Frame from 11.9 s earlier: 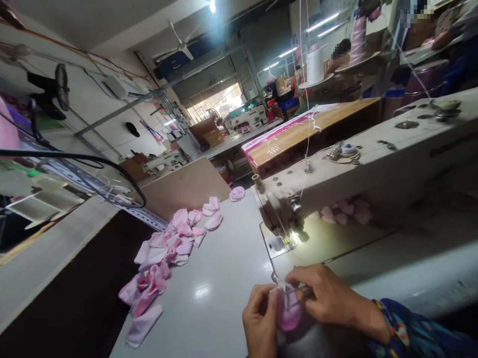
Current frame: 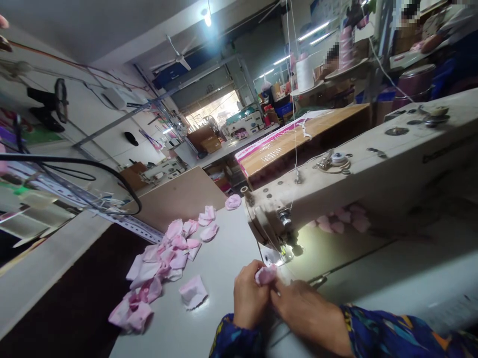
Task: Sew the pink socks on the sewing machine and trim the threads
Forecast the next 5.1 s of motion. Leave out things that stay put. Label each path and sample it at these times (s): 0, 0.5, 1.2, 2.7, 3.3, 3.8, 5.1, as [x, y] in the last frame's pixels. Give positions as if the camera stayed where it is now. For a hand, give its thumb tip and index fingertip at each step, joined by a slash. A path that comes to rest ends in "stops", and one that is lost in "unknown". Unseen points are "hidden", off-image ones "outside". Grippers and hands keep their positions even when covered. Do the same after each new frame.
rounded pink sock: [273, 286] [271, 292] [267, 278] [271, 276] stops
left hand: [267, 272]/[268, 277] [264, 260]/[265, 270] [262, 282]/[274, 278] [270, 289]/[286, 274] [269, 287]/[286, 275] [270, 288]/[287, 273] [277, 282]/[288, 275]
right hand: [280, 301]/[270, 292] [285, 296]/[269, 281] [281, 297]/[270, 284] unknown

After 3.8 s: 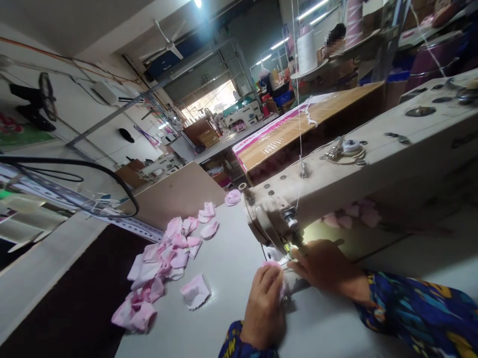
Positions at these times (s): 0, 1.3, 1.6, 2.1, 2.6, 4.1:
rounded pink sock: [274, 273] [275, 276] [275, 276] [278, 268] [279, 258] [282, 255]
left hand: [273, 289]/[292, 273] [281, 284]/[292, 275] [280, 284]/[293, 276] [280, 290]/[295, 270] [288, 277]/[297, 266] [279, 251]/[284, 250]
right hand: [292, 260]/[298, 259] [292, 262]/[299, 260] [291, 263]/[299, 261] [297, 256]/[306, 258] [300, 245]/[309, 249] [307, 273]/[284, 264]

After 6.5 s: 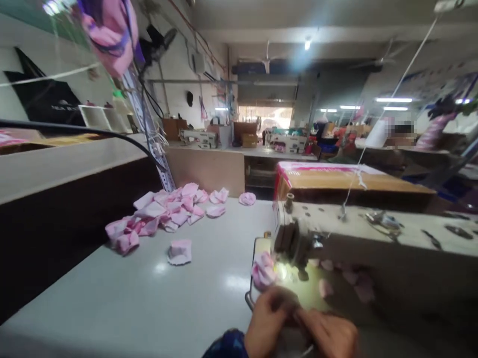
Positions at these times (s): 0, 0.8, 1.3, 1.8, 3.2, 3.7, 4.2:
metal tweezers: hidden [292, 313] hidden hidden [289, 326] [300, 325] [299, 326]
small pale fabric piece: hidden [275, 308] [285, 321] [283, 315] [276, 320] [282, 326] [281, 324]
left hand: [300, 304]/[297, 304] [283, 311]/[275, 305] [283, 329]/[278, 324] [283, 326]/[281, 318] [279, 318]/[273, 317] [284, 325]/[275, 306] [285, 323]/[274, 298]

